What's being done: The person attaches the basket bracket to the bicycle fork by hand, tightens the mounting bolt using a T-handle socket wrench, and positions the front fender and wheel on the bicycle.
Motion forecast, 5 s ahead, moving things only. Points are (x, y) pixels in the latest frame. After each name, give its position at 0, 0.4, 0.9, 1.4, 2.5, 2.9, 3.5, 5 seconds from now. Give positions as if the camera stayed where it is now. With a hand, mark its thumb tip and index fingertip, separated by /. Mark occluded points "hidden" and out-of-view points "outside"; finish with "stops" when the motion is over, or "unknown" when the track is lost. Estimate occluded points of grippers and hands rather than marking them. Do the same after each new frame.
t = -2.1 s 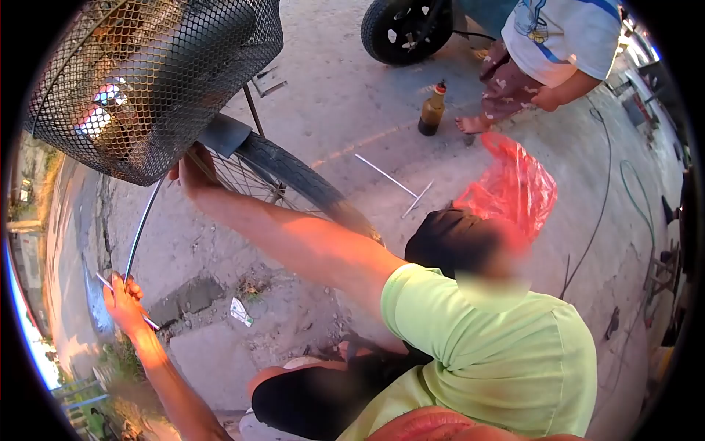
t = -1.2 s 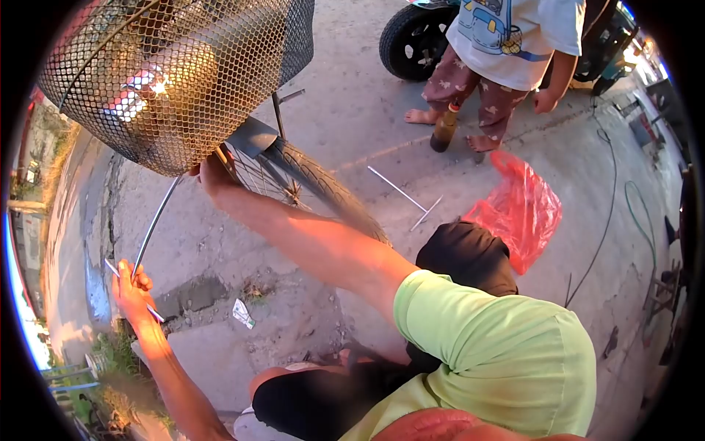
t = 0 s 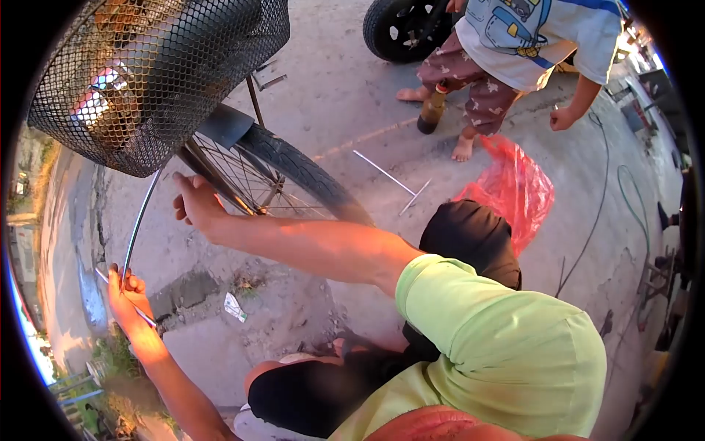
T-handle socket wrench: (136, 228) (139, 230) (141, 201) (144, 197) (138, 227) (145, 227) (150, 233) (139, 242)
bicycle with wire basket: (224, 126) (224, 126) (224, 126) (224, 126) (224, 126) (224, 126) (224, 126) (214, 141)
red plastic bag: (512, 190) (512, 190) (512, 190) (503, 180) (435, 85) (410, 92) (333, 107) (416, 230)
oil bottle with red nozzle: (432, 110) (432, 110) (432, 110) (432, 110) hidden hidden (358, 122) (353, 127)
left hand: (109, 271)/(115, 264) (113, 273)/(118, 265) (121, 268)/(126, 266) (129, 266)/(133, 267) (129, 275)/(136, 275) (133, 273)/(140, 274) (135, 275)/(140, 273) (119, 278)/(127, 271)
right hand: (176, 174)/(177, 189) (378, 284)/(376, 289) (452, 87)/(455, 83) (484, 188)/(485, 173) (434, 81)/(443, 79) (400, 79)/(407, 76) (341, 86)/(347, 82) (275, 189)/(282, 145)

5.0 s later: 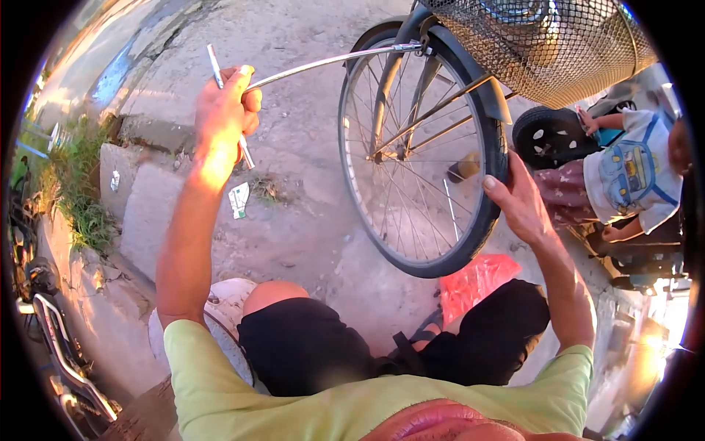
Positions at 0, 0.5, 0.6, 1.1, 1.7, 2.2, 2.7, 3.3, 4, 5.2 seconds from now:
T-handle socket wrench: (308, 67) (312, 79) (297, 77) (309, 59) (309, 55) (320, 51) (325, 51) (319, 50) (268, 72) (274, 223)
bicycle with wire basket: (463, 94) (466, 94) (467, 95) (468, 95) (482, 102) (473, 104) (470, 104) (470, 105) (472, 104) (452, 88)
left hand: (243, 67)/(252, 72) (241, 71)/(251, 72) (226, 80)/(237, 81) (237, 58)/(248, 63) (231, 52)/(246, 60) (244, 49)/(247, 66) (250, 50)/(242, 73) (247, 51)/(244, 66) (201, 78)/(213, 94) (337, 176)/(343, 172)
right hand: (485, 177)/(496, 153) (478, 172)/(488, 158) (477, 171)/(486, 157) (477, 173)/(485, 158) (484, 180)/(496, 159) (482, 178)/(494, 160) (480, 173)/(490, 155) (480, 175)/(489, 153) (480, 177)/(489, 153) (426, 147)/(418, 155)

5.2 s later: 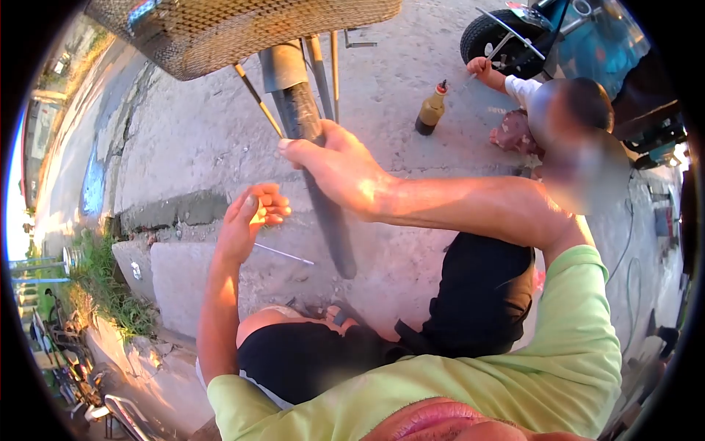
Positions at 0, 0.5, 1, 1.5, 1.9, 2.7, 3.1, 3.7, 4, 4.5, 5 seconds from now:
bicycle with wire basket: (286, 72) (265, 81) (248, 93) (246, 81) (263, 53) (245, 65) (237, 63) (236, 62) (233, 63) (238, 61) (239, 59)
left hand: (258, 199)/(273, 188) (290, 232)/(265, 193) (223, 223)/(220, 198) (192, 195)/(192, 180) (282, 125)/(258, 93) (292, 57)/(242, 69) (268, 50)/(250, 59) (285, 39)/(264, 32) (282, 43)/(264, 34) (279, 44)/(260, 37) (275, 36)/(263, 32)
right hand: (281, 143)/(297, 149) (280, 170)/(286, 145) (341, 119)/(340, 112) (345, 89)/(338, 86) (352, 89)/(344, 87) (363, 140)/(357, 138) (362, 141)/(353, 138) (325, 73)/(332, 49) (298, 79)/(306, 66) stops

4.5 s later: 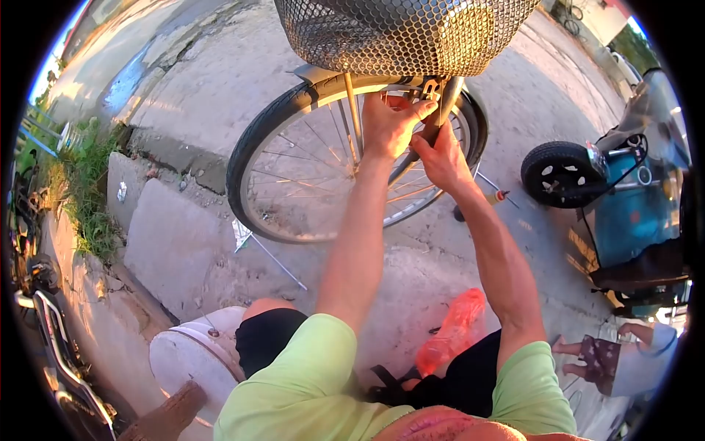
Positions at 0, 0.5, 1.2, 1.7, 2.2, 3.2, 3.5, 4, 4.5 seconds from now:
bicycle with wire basket: (380, 84) (386, 85) (385, 85) (383, 84) (409, 85) (386, 88) (391, 127) (423, 142) (410, 131)
left hand: (434, 103)/(414, 77) (439, 95)/(422, 75) (436, 95)/(414, 76) (430, 94)/(412, 77) (428, 94)/(414, 83) (443, 100)/(421, 83) (467, 117)/(426, 96) (481, 160)/(436, 140) (505, 192)/(481, 169)
right hand: (415, 137)/(426, 124) (417, 138)/(426, 123) (417, 137)/(426, 122) (419, 138)/(428, 125) (422, 143)/(436, 135) (422, 143)/(429, 124) (432, 145)/(430, 122) (481, 156)/(447, 144) (451, 152)/(437, 142)

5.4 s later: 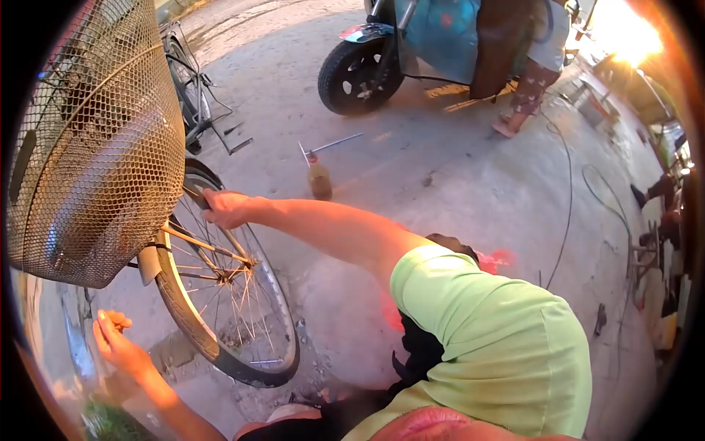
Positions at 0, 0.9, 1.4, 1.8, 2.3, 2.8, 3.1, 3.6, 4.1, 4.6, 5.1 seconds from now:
bicycle with wire basket: (165, 243) (170, 251) (189, 202) (196, 196) (197, 194) (196, 194) (195, 190) (191, 199) (202, 204) (198, 195) (198, 195)
left hand: (100, 314)/(113, 318) (162, 250)/(164, 239) (176, 232)/(180, 223) (151, 214)/(169, 204) (159, 210)/(175, 208) (160, 209)/(174, 205) (160, 208)/(174, 203) (145, 208)/(155, 206) (178, 262)/(183, 260) (234, 369)/(233, 369) (237, 372)/(236, 371)
right hand: (207, 214)/(210, 200) (177, 192)/(179, 183) (190, 175)/(186, 168) (189, 176)/(185, 169) (188, 172)/(184, 165) (185, 173)/(180, 167) (182, 172)/(177, 166) (184, 170)/(179, 162) (229, 156)/(220, 146) (268, 366)/(249, 361) (253, 350)/(236, 336)

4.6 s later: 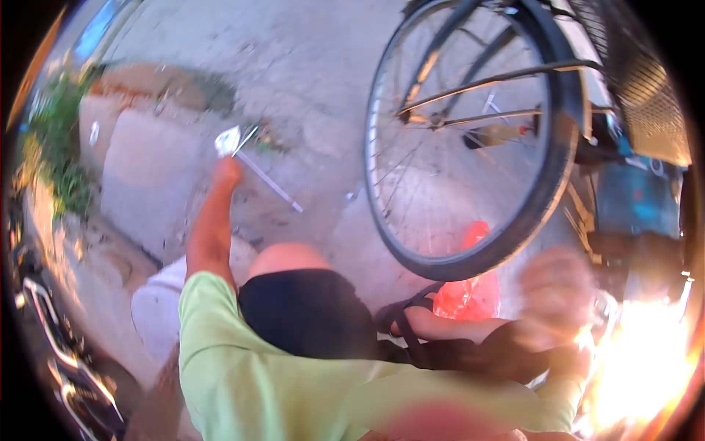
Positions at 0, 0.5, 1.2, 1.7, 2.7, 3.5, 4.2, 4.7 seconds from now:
T-handle socket wrench: (262, 175) (262, 175) (287, 72) outside outside outside outside outside
bicycle with wire basket: (545, 77) (545, 77) (545, 76) (536, 77) (538, 84) stops
left hand: (235, 162)/(232, 160) (236, 169)/(234, 166) (280, 68)/(279, 63) outside unknown
right hand: (515, 315)/(522, 300) (459, 253)/(463, 221) (510, 9)/(493, 19) (528, 21)/(503, 10) (521, 7)/(503, 5) (524, 1)/(517, 4) (526, 6)/(514, 3) (524, 6)/(512, 2)

